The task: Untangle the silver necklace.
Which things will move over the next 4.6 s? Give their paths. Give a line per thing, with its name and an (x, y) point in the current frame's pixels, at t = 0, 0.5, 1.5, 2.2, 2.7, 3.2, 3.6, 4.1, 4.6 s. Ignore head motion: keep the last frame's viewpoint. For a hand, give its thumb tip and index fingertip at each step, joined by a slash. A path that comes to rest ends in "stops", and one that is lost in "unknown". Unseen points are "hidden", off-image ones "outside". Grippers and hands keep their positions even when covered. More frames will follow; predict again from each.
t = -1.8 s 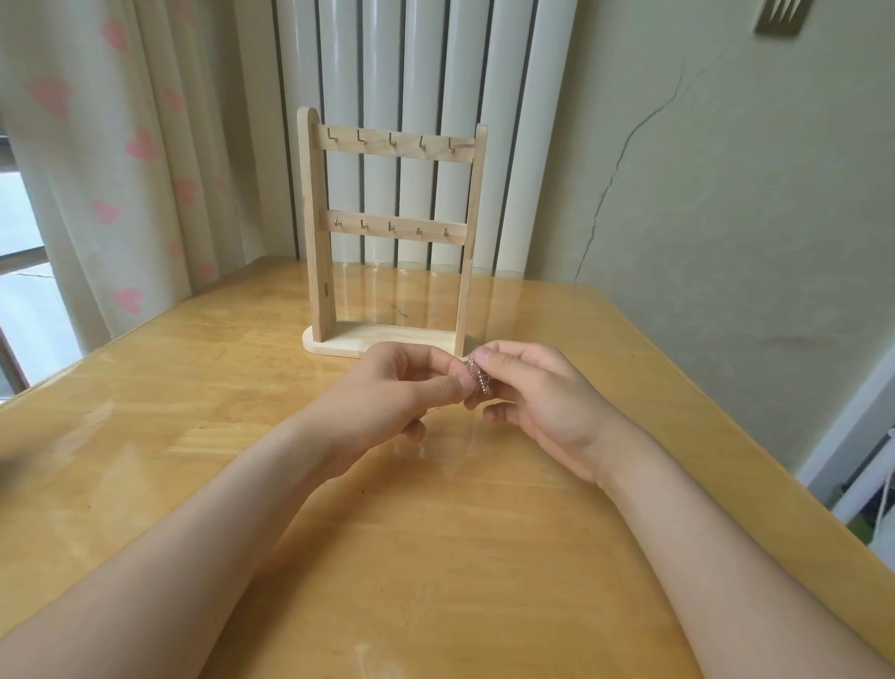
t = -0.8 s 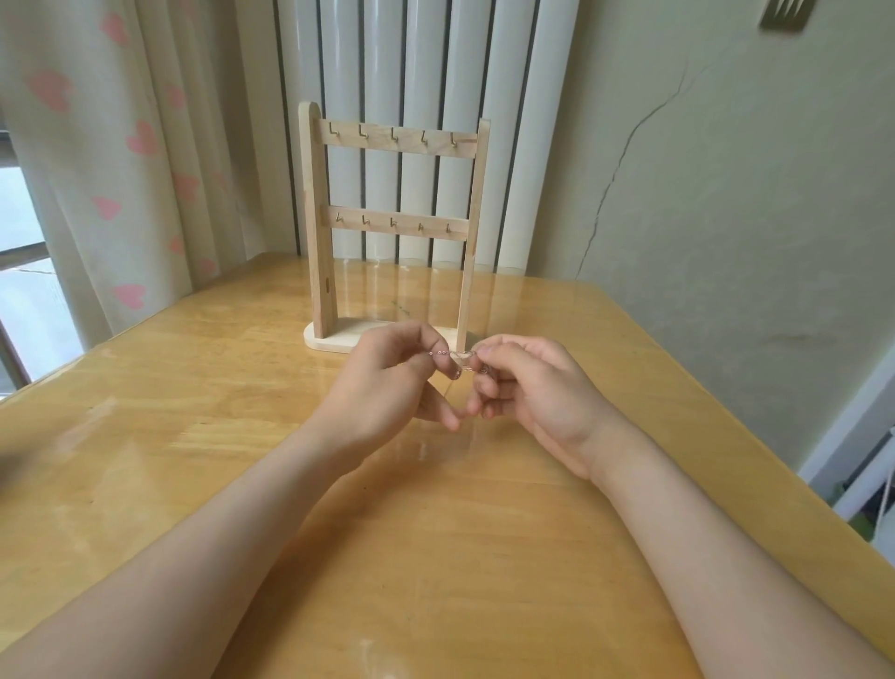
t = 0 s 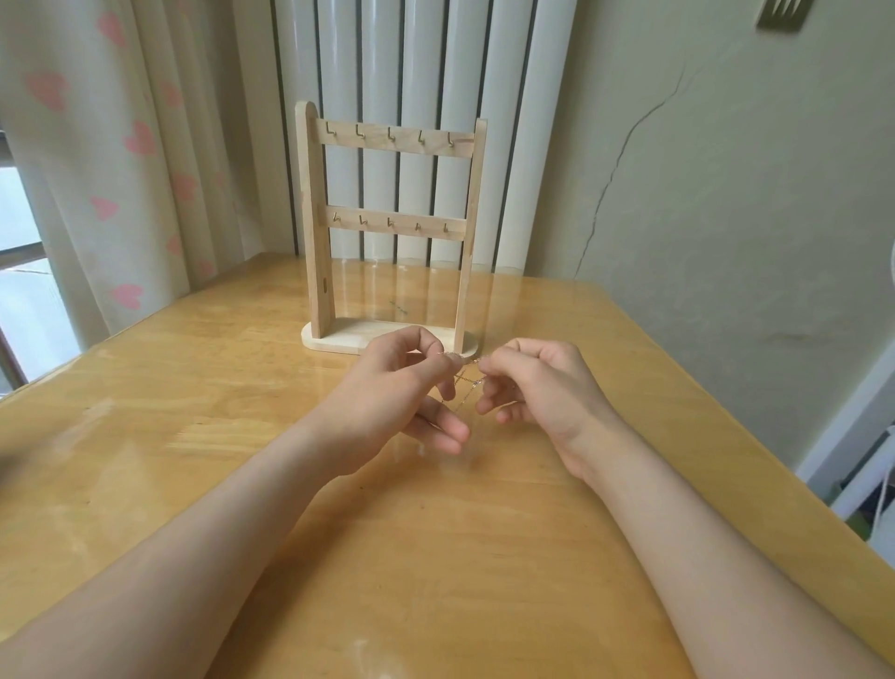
thin silver necklace: (467, 381) (463, 375) (447, 377) (451, 357) (466, 368) (458, 377) (468, 380) (461, 366) (457, 367)
left hand: (458, 362)/(440, 372) (459, 387)/(443, 379) (438, 347)/(437, 362) (431, 341)/(438, 344) (453, 359)/(417, 390) (419, 365)/(443, 387) (471, 368)/(458, 383) (450, 350)/(446, 375) (430, 345)/(432, 358)
right hand: (481, 367)/(486, 378) (476, 344)/(481, 394) (460, 375)/(449, 371) (486, 378)/(474, 348) (491, 358)/(485, 359) (484, 359)/(472, 339) (480, 354)/(479, 323) (479, 358)/(476, 324) (485, 355)/(469, 351)

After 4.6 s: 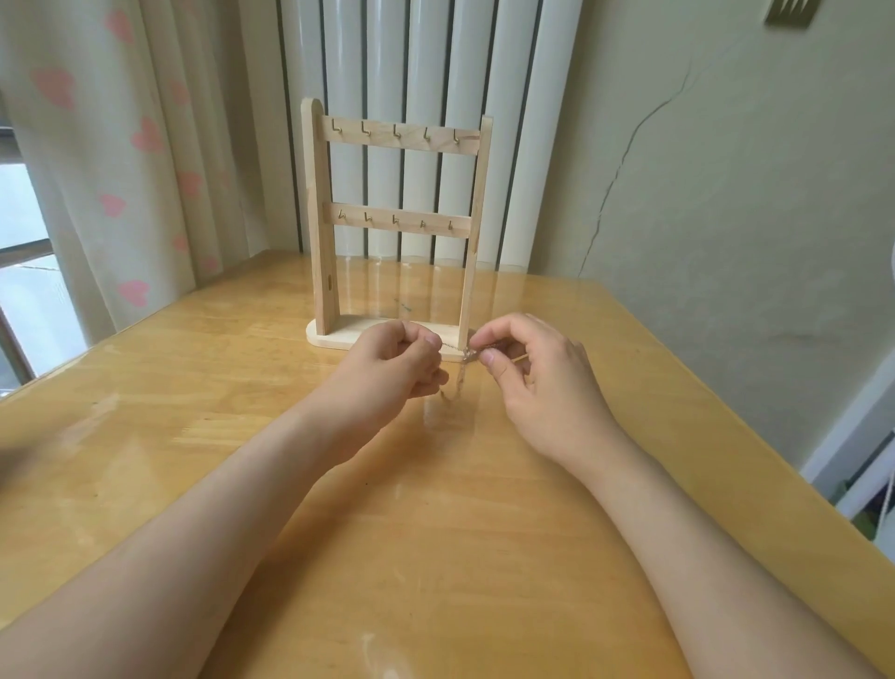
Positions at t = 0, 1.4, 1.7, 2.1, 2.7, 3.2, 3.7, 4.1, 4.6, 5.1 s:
thin silver necklace: (461, 364) (466, 373) (467, 367) (461, 379) (463, 379) (463, 379) (470, 383) (483, 381) (459, 366) (447, 353)
left hand: (435, 342)/(436, 355) (461, 376)/(449, 403) (447, 368)/(449, 387) (449, 367)/(458, 382) (455, 360)/(459, 384) (445, 358)/(448, 379) (462, 335)/(450, 391) (477, 371)/(468, 408) (430, 368)/(423, 385) (437, 321)/(450, 331)
right hand: (490, 353)/(474, 349) (496, 367)/(480, 386) (472, 376)/(467, 375) (469, 364)/(464, 371) (467, 370)/(469, 371) (470, 382)/(479, 398) (486, 378)/(498, 372) (495, 367)/(506, 343) (499, 370)/(495, 350) (462, 371)/(453, 369)

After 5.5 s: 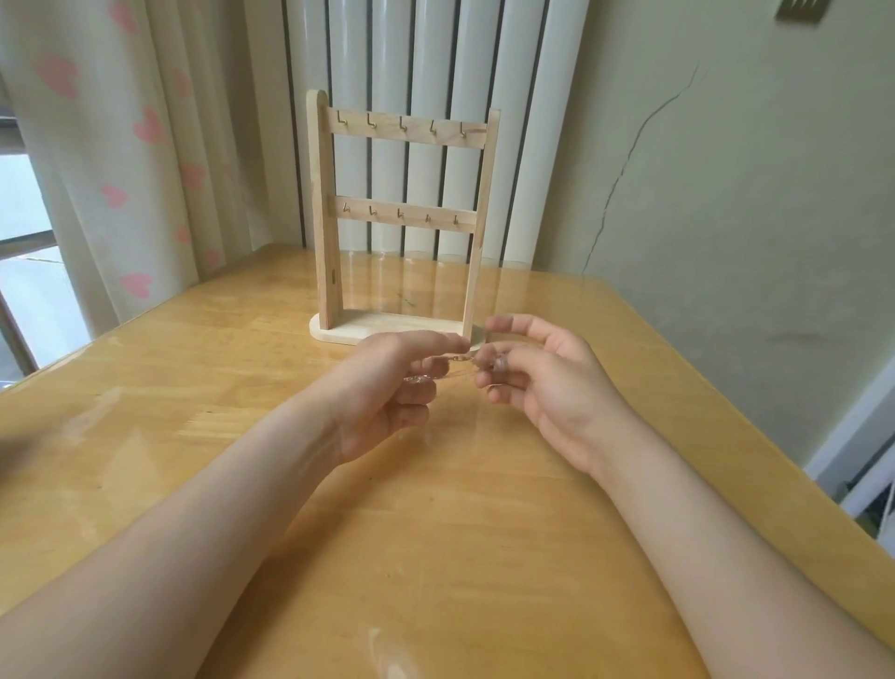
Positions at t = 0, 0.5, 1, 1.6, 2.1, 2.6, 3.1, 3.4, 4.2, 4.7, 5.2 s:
thin silver necklace: (463, 360) (446, 356) (452, 344) (447, 348) (452, 339) (458, 332) (471, 331) (468, 331) (471, 343) (459, 344) (457, 352)
left hand: (455, 357)/(470, 357) (446, 322)/(437, 353) (454, 317)/(432, 334) (457, 324)/(435, 339) (448, 310)/(447, 341) (446, 317)/(439, 342) (466, 337)/(441, 339) (440, 311)/(447, 358) (468, 335)/(470, 342) (452, 324)/(460, 337) (469, 327)/(461, 357)
right hand: (499, 365)/(485, 333) (481, 338)/(461, 348) (474, 335)/(474, 331) (455, 360)/(448, 338) (476, 337)/(460, 352) (465, 339)/(465, 332) (482, 329)/(489, 312) (490, 344)/(479, 287) (486, 333)/(482, 281) (462, 354)/(468, 289) (456, 359)/(479, 341)

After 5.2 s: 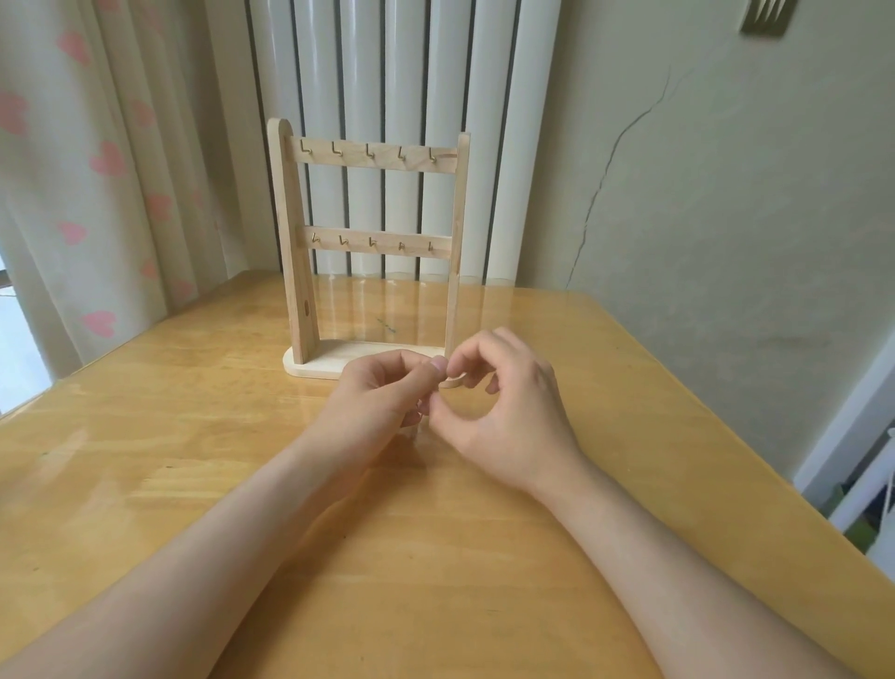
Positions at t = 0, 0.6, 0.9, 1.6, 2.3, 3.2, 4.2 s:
thin silver necklace: (435, 389) (433, 392) (440, 376) (426, 373) (434, 395) (457, 372) (452, 366)
left hand: (446, 361)/(441, 392) (448, 354)/(441, 388) (432, 351)/(451, 357) (414, 365)/(408, 345) (469, 431)/(439, 341) (424, 364)/(442, 346) (413, 357)/(416, 373)
right hand: (434, 397)/(457, 377) (435, 389)/(449, 384) (446, 392)/(450, 373) (460, 364)/(442, 381) (465, 384)/(441, 395) (444, 362)/(448, 387) (477, 362)/(484, 386)

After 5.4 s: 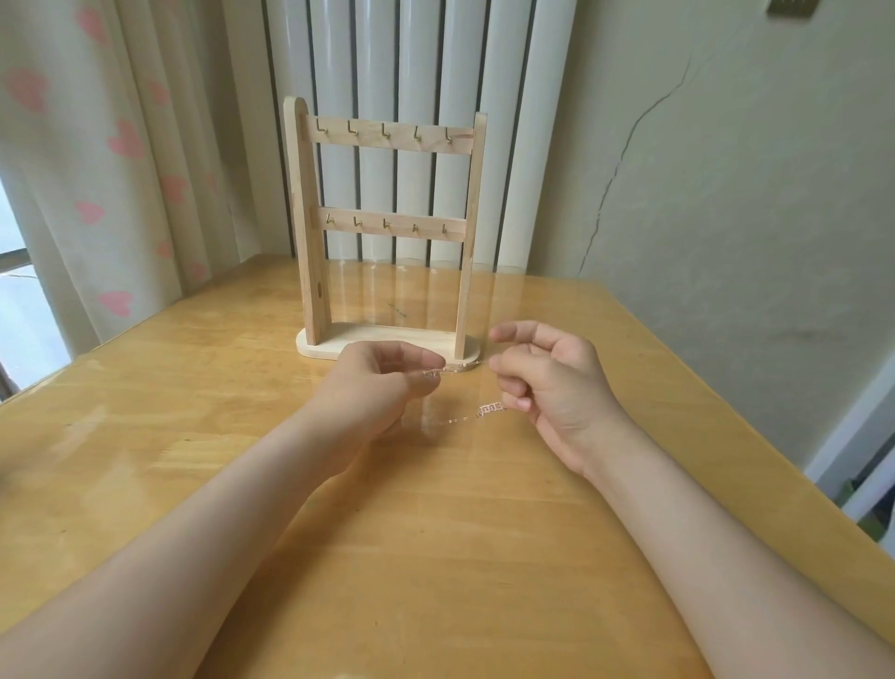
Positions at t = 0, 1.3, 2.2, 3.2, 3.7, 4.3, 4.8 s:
thin silver necklace: (467, 388) (457, 383) (449, 369) (439, 399) (446, 393) (457, 392) (457, 396)
left hand: (430, 383)/(438, 371) (428, 352)/(433, 365) (418, 350)/(418, 359) (453, 391)/(444, 365) (459, 391)/(446, 382) (447, 370)/(447, 380) (456, 377)/(457, 390)
right hand: (489, 371)/(487, 346) (487, 351)/(489, 358) (478, 365)/(462, 377) (449, 380)/(444, 384) (457, 370)/(460, 388) (473, 359)/(467, 376) (468, 345)/(465, 379)

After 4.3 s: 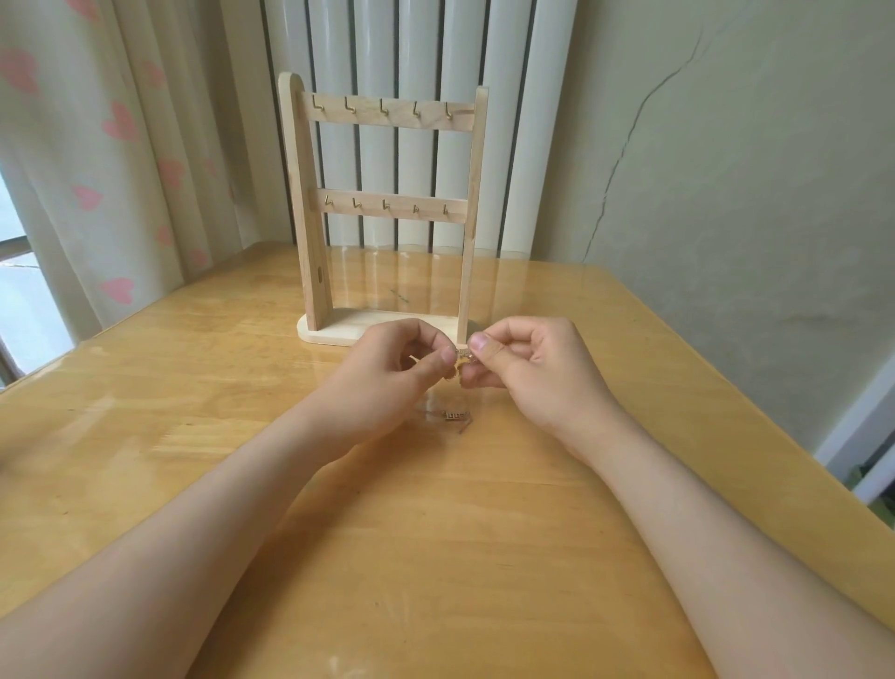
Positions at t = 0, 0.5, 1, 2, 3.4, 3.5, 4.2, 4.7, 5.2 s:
left hand: (448, 353)/(449, 363) (457, 359)/(459, 373) (448, 334)/(454, 339) (433, 321)/(455, 316) (451, 340)/(456, 345) (448, 336)/(452, 344) (448, 338)/(453, 343) (440, 354)/(424, 343) (443, 345)/(464, 347)
right hand: (475, 341)/(469, 359) (470, 327)/(467, 362) (481, 322)/(456, 350) (467, 348)/(467, 346) (469, 330)/(452, 344) (467, 329)/(450, 343) (466, 343)/(459, 355) (457, 359)/(454, 371) (469, 341)/(462, 360)

